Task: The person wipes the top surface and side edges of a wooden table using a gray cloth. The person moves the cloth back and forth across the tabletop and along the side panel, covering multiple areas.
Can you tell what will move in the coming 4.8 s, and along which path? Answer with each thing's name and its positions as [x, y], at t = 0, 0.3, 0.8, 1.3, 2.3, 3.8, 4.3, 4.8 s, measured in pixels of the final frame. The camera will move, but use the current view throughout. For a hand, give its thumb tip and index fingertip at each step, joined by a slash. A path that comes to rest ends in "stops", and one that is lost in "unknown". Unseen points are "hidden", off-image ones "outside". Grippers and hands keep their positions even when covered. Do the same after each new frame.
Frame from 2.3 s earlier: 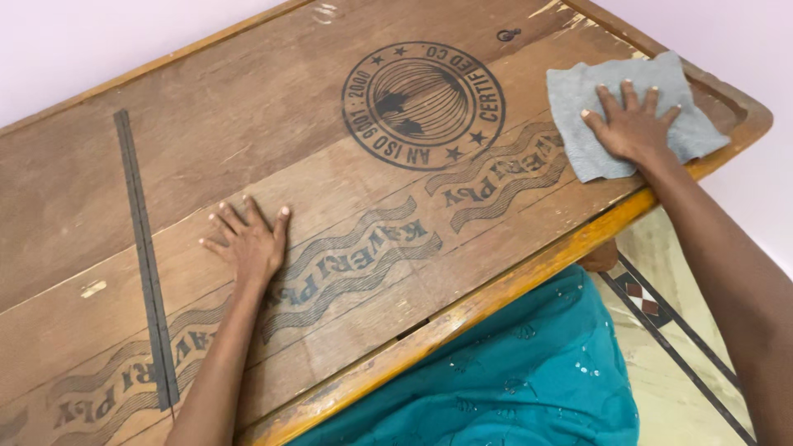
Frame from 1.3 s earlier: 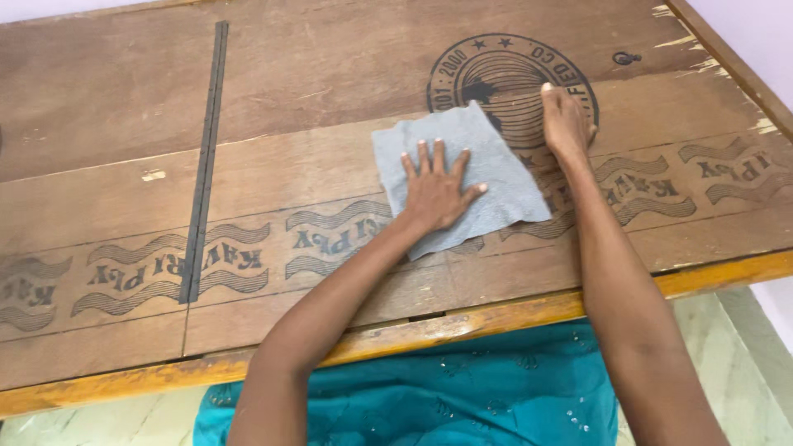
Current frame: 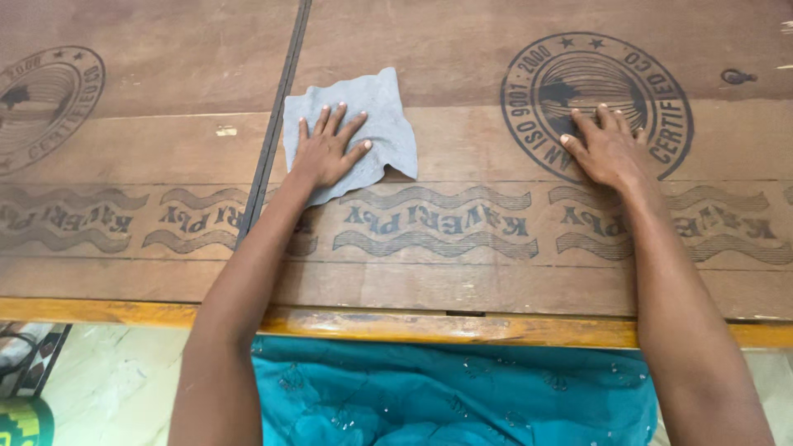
gray cloth: [351, 134] [355, 208] [518, 247] [538, 266] [476, 252] [469, 175] [619, 101] outside
left hand: [370, 146]/[364, 114] [373, 226]/[375, 182] [536, 286]/[548, 233] [538, 307]/[560, 257] [490, 286]/[508, 233] [464, 154]/[445, 110] [461, 193]/[455, 155] [462, 190]/[455, 152]
right hand: [565, 139]/[576, 111] [573, 133]/[583, 106] [577, 133]/[585, 107] [578, 135]/[585, 107] [575, 137]/[581, 109] [455, 177]/[454, 135] [576, 103]/[589, 73] [770, 136]/outside

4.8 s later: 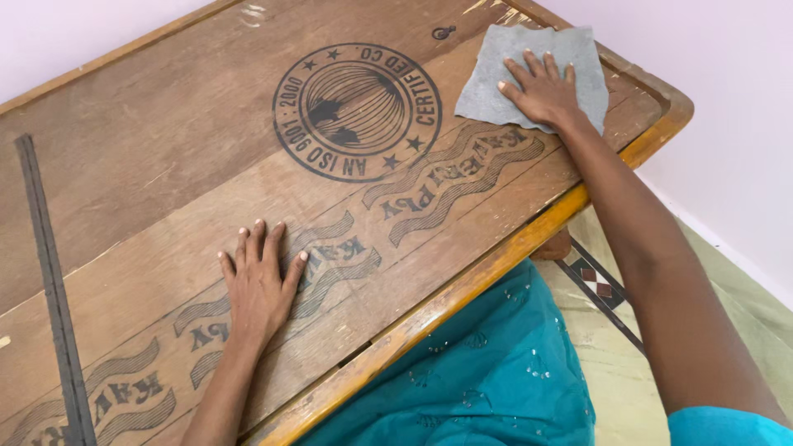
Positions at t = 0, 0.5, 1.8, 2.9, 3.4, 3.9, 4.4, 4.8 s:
gray cloth: [537, 79] [425, 195] [608, 166] [643, 153] [652, 140] [490, 312] [561, 242] [702, 197]
left hand: [302, 255]/[277, 225] [295, 253]/[272, 224] [408, 358]/[413, 318] [417, 349]/[407, 337] [413, 342]/[396, 332] [424, 374]/[413, 355] [430, 398]/[427, 382] [416, 380]/[408, 359]
right hand: [499, 86]/[506, 59] [403, 228]/[387, 189] [623, 182]/[610, 170] [662, 153]/[650, 145] [652, 150]/[648, 143] [458, 341]/[459, 309] [536, 278]/[536, 241] [621, 215]/[647, 191]

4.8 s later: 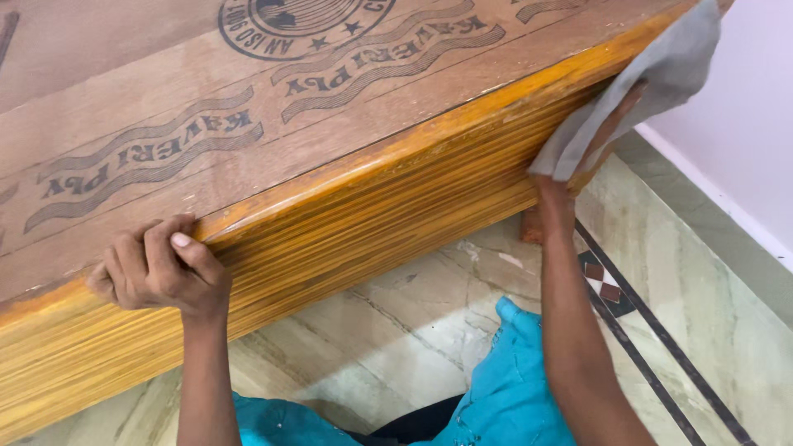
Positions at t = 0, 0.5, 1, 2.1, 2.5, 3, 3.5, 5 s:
gray cloth: [638, 89] [382, 214] [566, 132] [509, 155] [356, 234] [534, 163] [466, 214] [387, 154]
left hand: [173, 238]/[191, 226] [317, 273]/[321, 263] [317, 258]/[313, 235] [327, 258]/[319, 231] [337, 278]/[310, 242] [333, 261]/[312, 223] [345, 252]/[325, 213] [405, 177]/[366, 125]
right hand: [534, 121]/[567, 88] [344, 254]/[333, 226] [537, 129]/[566, 105] [445, 174]/[474, 153] [310, 251]/[312, 207] [523, 158]/[568, 137] [417, 215]/[455, 189] [417, 152]/[420, 111]

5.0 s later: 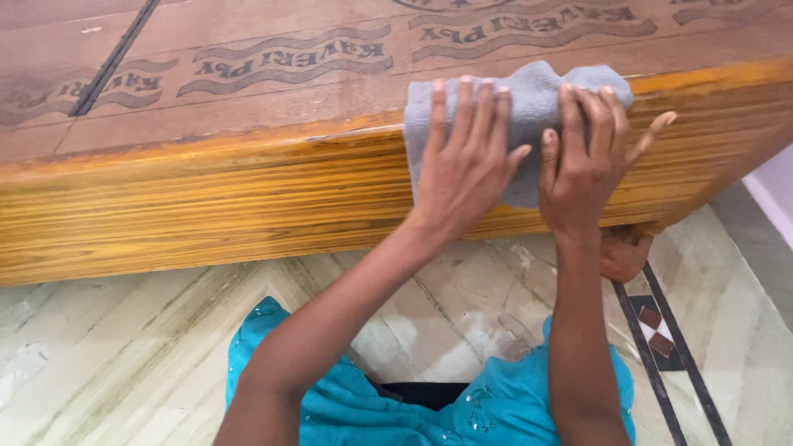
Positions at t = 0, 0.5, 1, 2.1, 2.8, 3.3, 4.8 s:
gray cloth: [518, 126] [441, 143] [176, 181] [320, 159] [723, 118] [654, 119] [327, 259]
left hand: [526, 153]/[510, 92] [446, 144]/[449, 97] [195, 183]/[177, 147] [341, 168]/[328, 131] [776, 100]/[792, 56] [679, 111]/[693, 71] [361, 292]/[326, 259]
right hand: [550, 132]/[564, 95] [460, 137]/[483, 107] [199, 194]/[202, 141] [342, 166]/[359, 127] outside [737, 101]/[724, 88] [370, 264]/[335, 258]

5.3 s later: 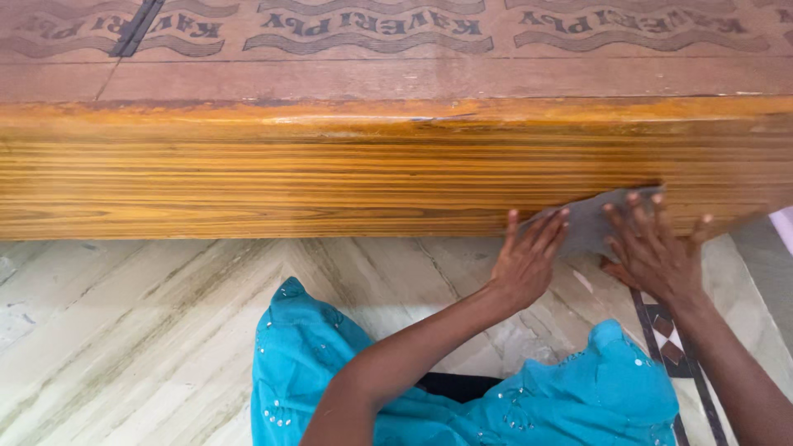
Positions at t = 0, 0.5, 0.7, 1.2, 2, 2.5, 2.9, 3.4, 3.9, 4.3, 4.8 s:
gray cloth: [592, 221] [460, 186] [351, 190] [372, 247] [738, 196] [749, 214] outside [667, 244] [582, 210] [717, 195] [529, 188]
left hand: [541, 258]/[562, 220] [396, 216]/[407, 185] [273, 215]/[273, 200] [345, 153]/[331, 118] [512, 171]/[514, 143] [519, 209]/[551, 188] [519, 212]/[541, 183] [522, 213]/[542, 184] [524, 217]/[542, 186] [525, 218]/[541, 191] [573, 287]/[596, 257]
right hand: [604, 242]/[609, 205] [424, 207]/[419, 182] [309, 216]/[302, 191] [333, 247]/[315, 228] [714, 195]/[763, 179] [711, 185]/[731, 171] [730, 172]/[746, 160] [635, 207]/[654, 192] [543, 204]/[563, 176] [670, 186]/[707, 177] [512, 177]/[527, 160]

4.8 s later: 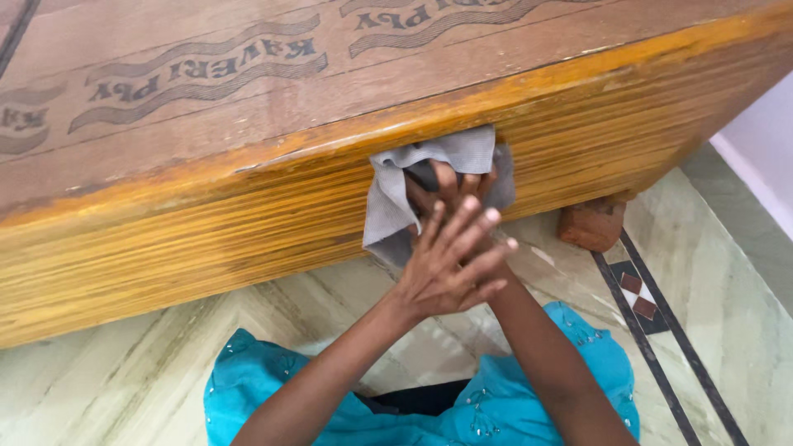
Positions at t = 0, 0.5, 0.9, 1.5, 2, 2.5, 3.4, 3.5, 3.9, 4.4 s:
gray cloth: [434, 186] [331, 206] [152, 251] [240, 232] outside [113, 256] [194, 288] [195, 284] [222, 242] [202, 249]
left hand: [500, 282]/[509, 248] [358, 210]/[326, 183] [175, 237]/[97, 236] [269, 231]/[239, 213] [14, 250]/outside [141, 239]/[106, 227] [206, 258]/[197, 251] [209, 257]/[198, 249] [246, 238]/[208, 226] [232, 237]/[193, 224]
right hand: [415, 178]/[421, 157] [474, 164]/[479, 124] [459, 147]/[464, 108] [487, 136]/[476, 118] [426, 106]/[424, 87] [313, 154]/[313, 115] [378, 373]/[385, 365] [407, 407]/[431, 400] [386, 376]/[398, 397] [460, 393]/[459, 382]

